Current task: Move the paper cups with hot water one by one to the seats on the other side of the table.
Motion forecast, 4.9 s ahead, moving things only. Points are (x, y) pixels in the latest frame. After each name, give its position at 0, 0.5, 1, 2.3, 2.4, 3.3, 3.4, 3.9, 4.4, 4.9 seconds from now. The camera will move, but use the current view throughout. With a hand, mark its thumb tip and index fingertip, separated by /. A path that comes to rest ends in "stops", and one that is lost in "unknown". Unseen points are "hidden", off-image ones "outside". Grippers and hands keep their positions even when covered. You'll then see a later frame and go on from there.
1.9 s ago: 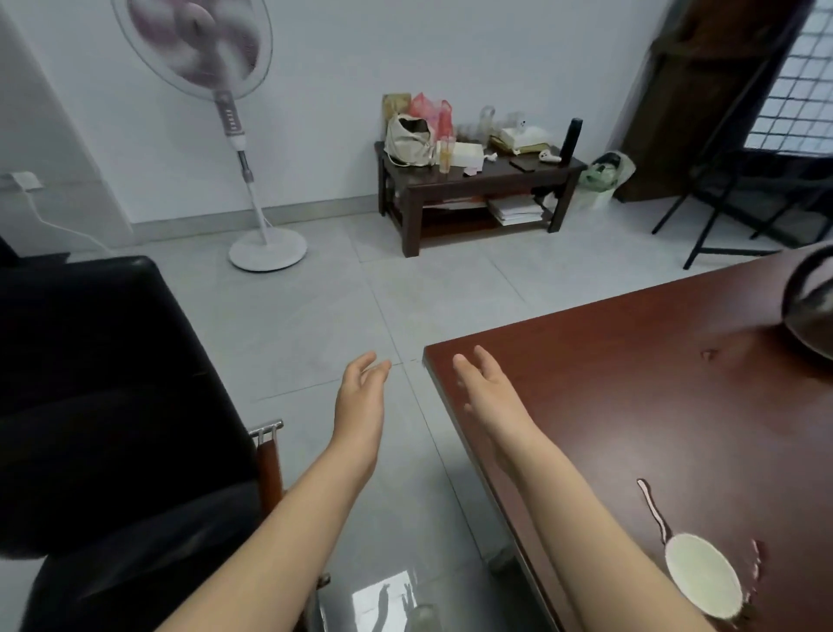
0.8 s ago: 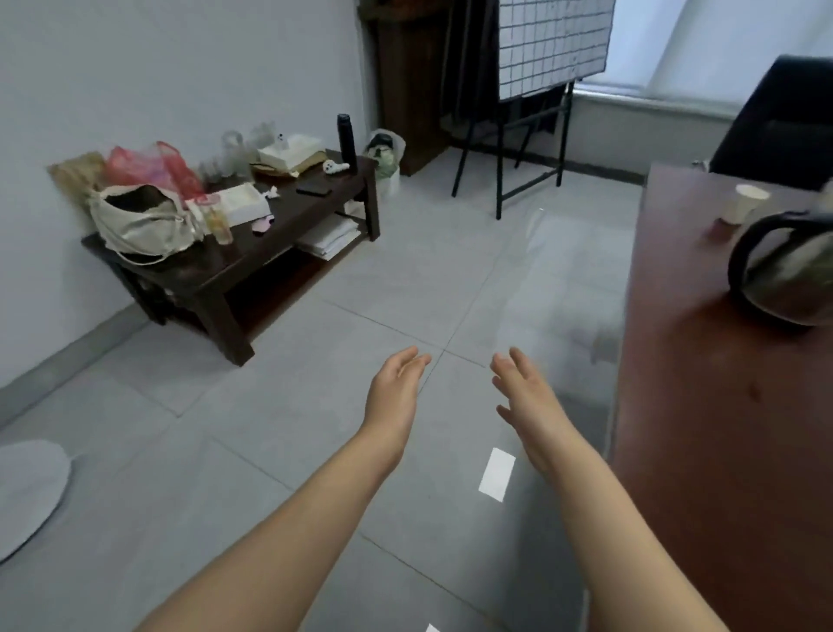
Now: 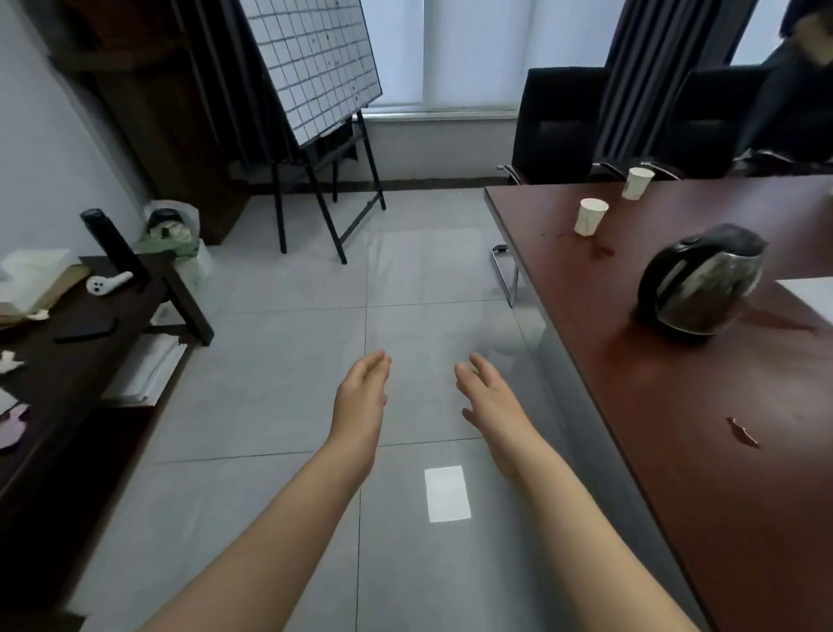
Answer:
white paper cup: (591, 216) (591, 216) (591, 216) (592, 216) (591, 215) (592, 238) (585, 253) (535, 401) outside hidden
left hand: (385, 360)/(385, 350) (426, 232)/(431, 229) (501, 189)/(506, 188) (592, 208)/(598, 217) (591, 207)/(597, 218) (603, 220)/(605, 250) (598, 236)/(599, 262) (566, 393)/(548, 410) outside unknown
right hand: (456, 363)/(469, 350) (467, 243)/(478, 249) (531, 206)/(543, 215) (603, 218)/(601, 216) (603, 218)/(600, 216) (600, 247)/(601, 241) (593, 264)/(595, 256) (541, 417)/(552, 404) outside unknown

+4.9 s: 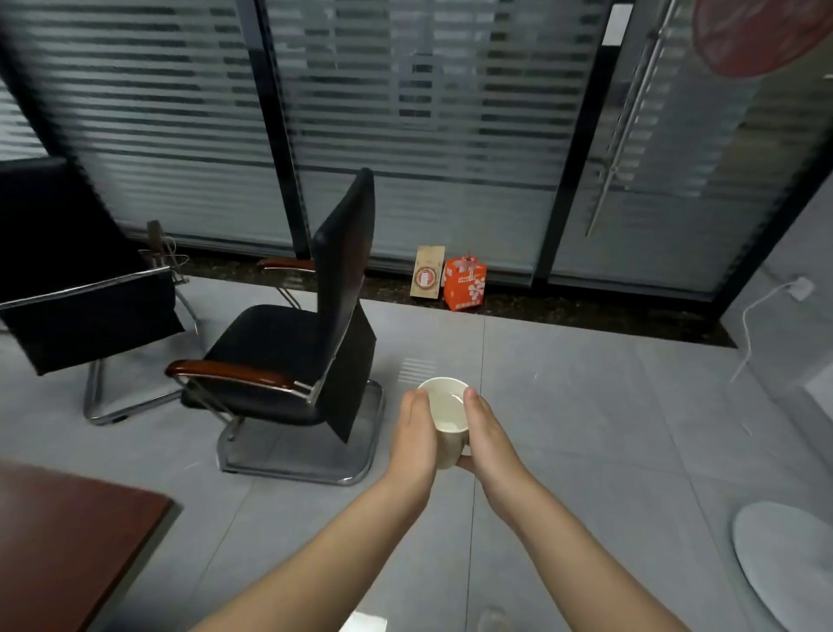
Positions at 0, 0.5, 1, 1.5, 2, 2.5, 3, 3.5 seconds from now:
white paper cup: (445, 418) (511, 254) (479, 183) (431, 155) (371, 141) (300, 121) (233, 114) (168, 115)
left hand: (421, 389)/(437, 388) (491, 243)/(495, 247) (463, 178)/(468, 180) (418, 149)/(423, 150) (358, 137)/(361, 143) (292, 112)/(292, 122) (221, 111)/(223, 115) (156, 114)/(158, 118)
right hand: (468, 388)/(448, 389) (517, 246)/(501, 253) (478, 182)/(469, 186) (428, 152)/(419, 161) (366, 135)/(359, 144) (294, 119)/(289, 126) (228, 110)/(223, 116) (163, 112)/(159, 120)

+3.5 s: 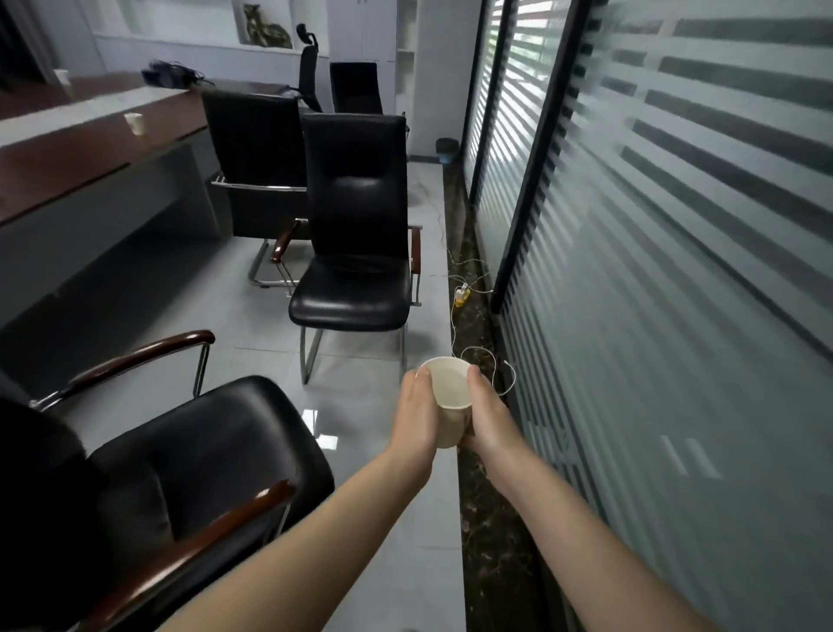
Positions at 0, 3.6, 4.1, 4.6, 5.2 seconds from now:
white paper cup: (448, 397) hidden (357, 86) (316, 82) (279, 77)

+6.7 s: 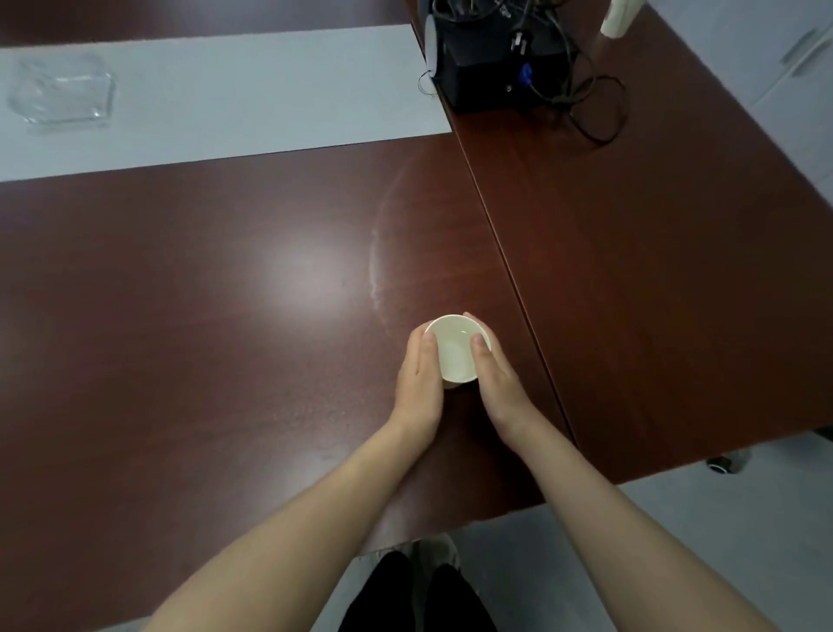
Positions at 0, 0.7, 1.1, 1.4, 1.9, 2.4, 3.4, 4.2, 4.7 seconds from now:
left hand: (426, 333)/(446, 328) (394, 322)/(380, 301) outside unknown
right hand: (472, 337)/(462, 314) (501, 311)/(521, 266) (196, 445)/(213, 356) outside unknown

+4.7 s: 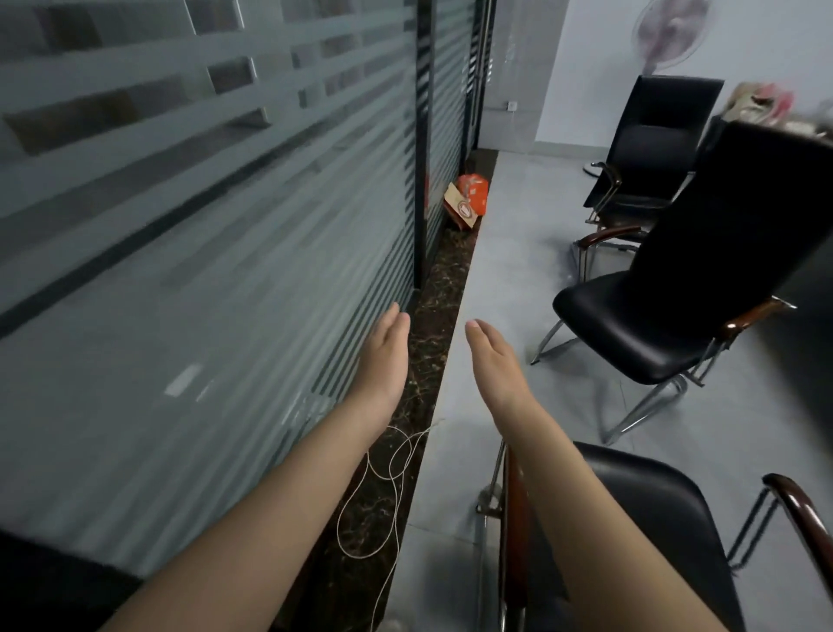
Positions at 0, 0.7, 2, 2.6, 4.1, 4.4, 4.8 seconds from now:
left hand: (402, 310)/(398, 296) (459, 201)/(454, 199) (518, 96)/(519, 97) (543, 79)/(544, 81) (608, 57)/(610, 59) (634, 56)/(638, 58) (680, 58)/(684, 62)
right hand: (471, 318)/(474, 313) (496, 218)/(504, 220) (532, 101)/(539, 107) (554, 83)/(559, 87) (616, 59)/(622, 63) (641, 58)/(647, 63) (683, 61)/(692, 65)

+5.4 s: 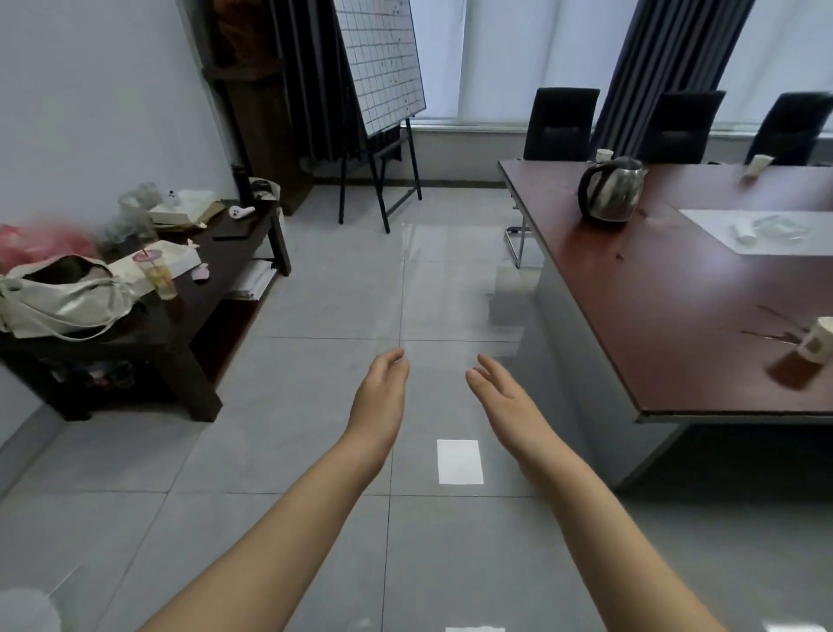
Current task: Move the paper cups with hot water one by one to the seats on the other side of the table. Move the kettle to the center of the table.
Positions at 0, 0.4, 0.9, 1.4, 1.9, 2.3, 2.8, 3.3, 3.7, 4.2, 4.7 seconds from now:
steel kettle with black handle: (612, 190) (612, 190) (612, 190) (612, 190) (612, 190) (615, 187) (614, 190) (612, 195) (621, 195) (659, 195) (689, 205)
left hand: (403, 356)/(404, 344) (436, 245)/(438, 243) (492, 186)/(495, 186) (546, 150)/(551, 151) (582, 150)/(584, 154) (596, 165)/(599, 181) (607, 169)/(602, 188) (619, 173)/(607, 192) (632, 165)/(625, 192) (676, 169)/(667, 186) (710, 181)/(706, 190)
right hand: (468, 369)/(477, 348) (474, 248)/(483, 245) (519, 193)/(528, 193) (567, 152)/(577, 156) (594, 157)/(607, 168) (599, 167)/(595, 178) (605, 170)/(596, 170) (620, 172)/(602, 175) (635, 175)/(618, 178) (682, 171)/(663, 181) (718, 177)/(703, 191)

